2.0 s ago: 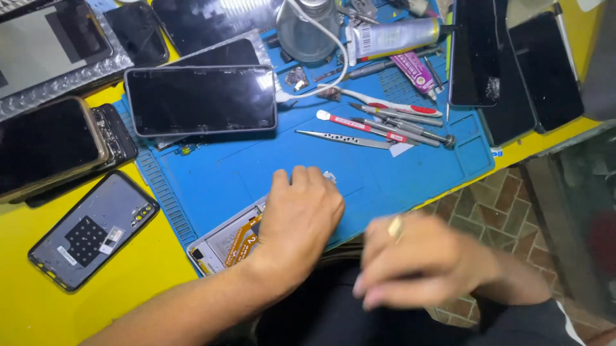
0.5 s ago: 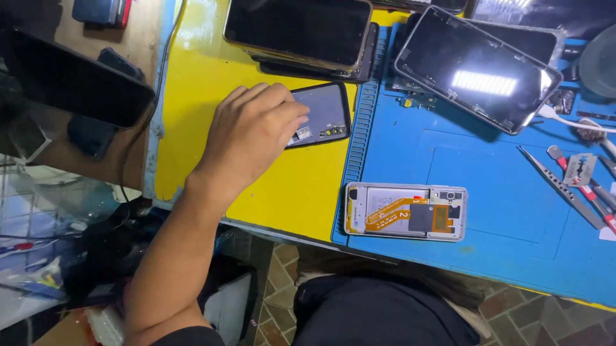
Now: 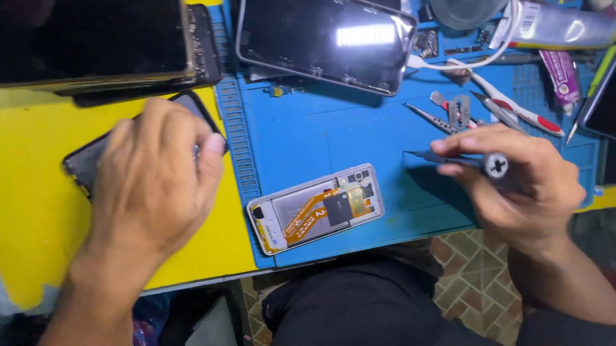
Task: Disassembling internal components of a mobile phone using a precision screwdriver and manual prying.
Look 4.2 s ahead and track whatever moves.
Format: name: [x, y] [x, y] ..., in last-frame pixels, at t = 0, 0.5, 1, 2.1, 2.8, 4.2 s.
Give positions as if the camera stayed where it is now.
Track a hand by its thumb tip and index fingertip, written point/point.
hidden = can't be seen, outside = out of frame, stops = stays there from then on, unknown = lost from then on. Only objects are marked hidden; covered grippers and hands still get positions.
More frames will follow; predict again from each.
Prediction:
gray precision screwdriver: [462, 161] [446, 182] [437, 177] [411, 173] [410, 165] [409, 170]
left hand: [223, 144]/[206, 146] [368, 167]/[364, 166] [371, 169]/[370, 165] [358, 168]/[366, 166] [143, 162]/[137, 147] [344, 176]/[335, 174]
right hand: [445, 163]/[473, 141] [432, 190]/[479, 170] [426, 185]/[474, 165] [395, 179]/[411, 171] [414, 166]/[422, 143] [390, 177]/[407, 169]

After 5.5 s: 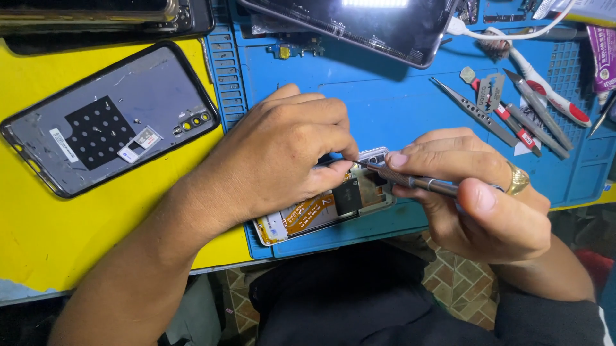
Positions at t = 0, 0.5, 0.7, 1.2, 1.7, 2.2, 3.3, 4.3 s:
gray precision screwdriver: [422, 183] [410, 185] [405, 184] [399, 180] [399, 174] [401, 186] [427, 199] [407, 224]
left hand: [347, 161]/[343, 163] [344, 169]/[345, 170] [342, 170]/[347, 169] [214, 100]/[202, 118] [94, 152]/[84, 132] [113, 121]/[87, 119] [351, 175]/[345, 174] [347, 189]/[357, 188]
right hand: [416, 181]/[471, 182] [418, 197]/[421, 192] [413, 200]/[409, 195] [424, 186]/[426, 178] [422, 172]/[420, 170] [414, 181]/[404, 177] [412, 199]/[444, 203] [392, 245]/[401, 244]

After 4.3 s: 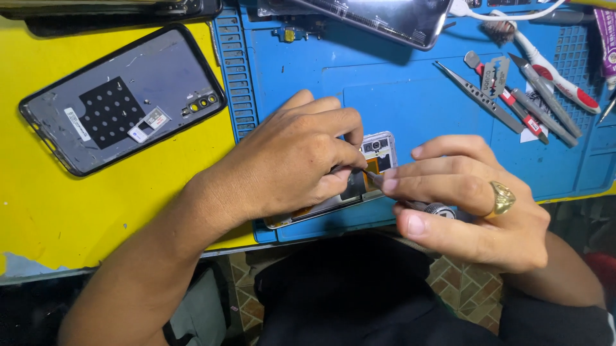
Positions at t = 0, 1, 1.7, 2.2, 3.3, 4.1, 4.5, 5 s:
opened phone with orange flex cables: [327, 181] [317, 191] [329, 183] [332, 180] [326, 180] stops
gray precision screwdriver: [406, 196] [400, 185] [404, 186] [412, 185] [458, 213] [459, 206] [452, 199] [451, 203]
left hand: [350, 170]/[359, 170] [123, 115]/[118, 105] [346, 174]/[327, 168] [358, 169]/[352, 168] [391, 181]/[398, 181] [387, 167]/[388, 157] [131, 89]/[102, 85] [143, 105]/[141, 99]
right hand: [391, 219]/[400, 213] [419, 190]/[412, 179] [406, 194]/[398, 190] [406, 202]/[400, 192] [459, 247]/[453, 236] [466, 234]/[454, 223] [448, 224]/[472, 209] [444, 211]/[461, 209]

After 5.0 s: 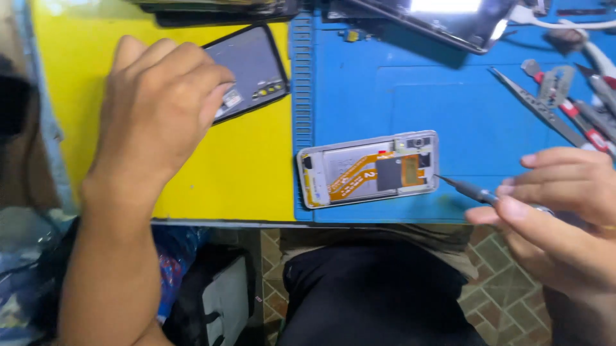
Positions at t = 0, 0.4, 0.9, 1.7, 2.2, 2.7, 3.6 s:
gray precision screwdriver: [493, 199] [505, 195] [498, 196] [512, 219] [501, 220] [493, 221] [496, 231]
left hand: [225, 84]/[225, 78] [228, 92]/[227, 81] [328, 115]/[311, 109] [439, 186]/[443, 186] [435, 185]/[444, 188] [426, 156]/[428, 151] [371, 154]/[385, 113]
right hand: [484, 207]/[502, 203] [509, 211]/[501, 204] [485, 213]/[483, 206] [516, 244]/[525, 237] [493, 245]/[501, 243] [484, 249]/[481, 240] [495, 257]/[499, 244]

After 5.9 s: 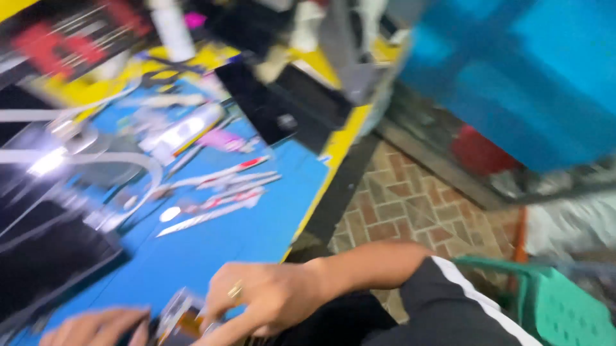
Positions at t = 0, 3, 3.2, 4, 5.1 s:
opened phone with orange flex cables: [176, 325] hidden [174, 313] outside outside
gray precision screwdriver: hidden hidden hidden [112, 324] outside

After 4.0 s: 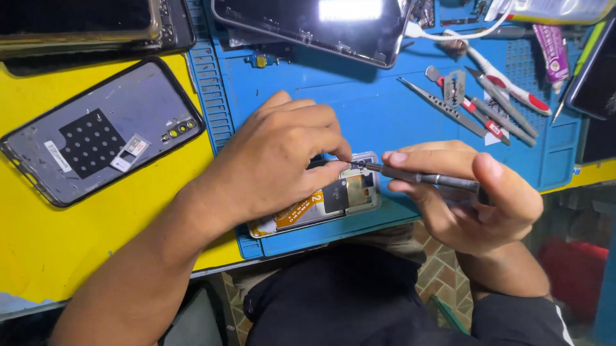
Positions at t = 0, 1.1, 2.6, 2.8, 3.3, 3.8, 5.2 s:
gray precision screwdriver: [424, 178] [396, 254] [391, 238] [389, 235] [387, 237] [384, 241] [488, 168]
left hand: [346, 165]/[341, 165] [333, 207]/[329, 223] [348, 200]/[337, 189] [347, 198]/[335, 189] [345, 197]/[335, 189] [345, 197]/[337, 188] [303, 226]/[285, 183]
right hand: [402, 179]/[488, 165] [420, 296]/[403, 265] [413, 264]/[386, 235] [400, 274]/[388, 232] [400, 270]/[384, 240] [383, 267]/[379, 265] [493, 169]/[558, 151]

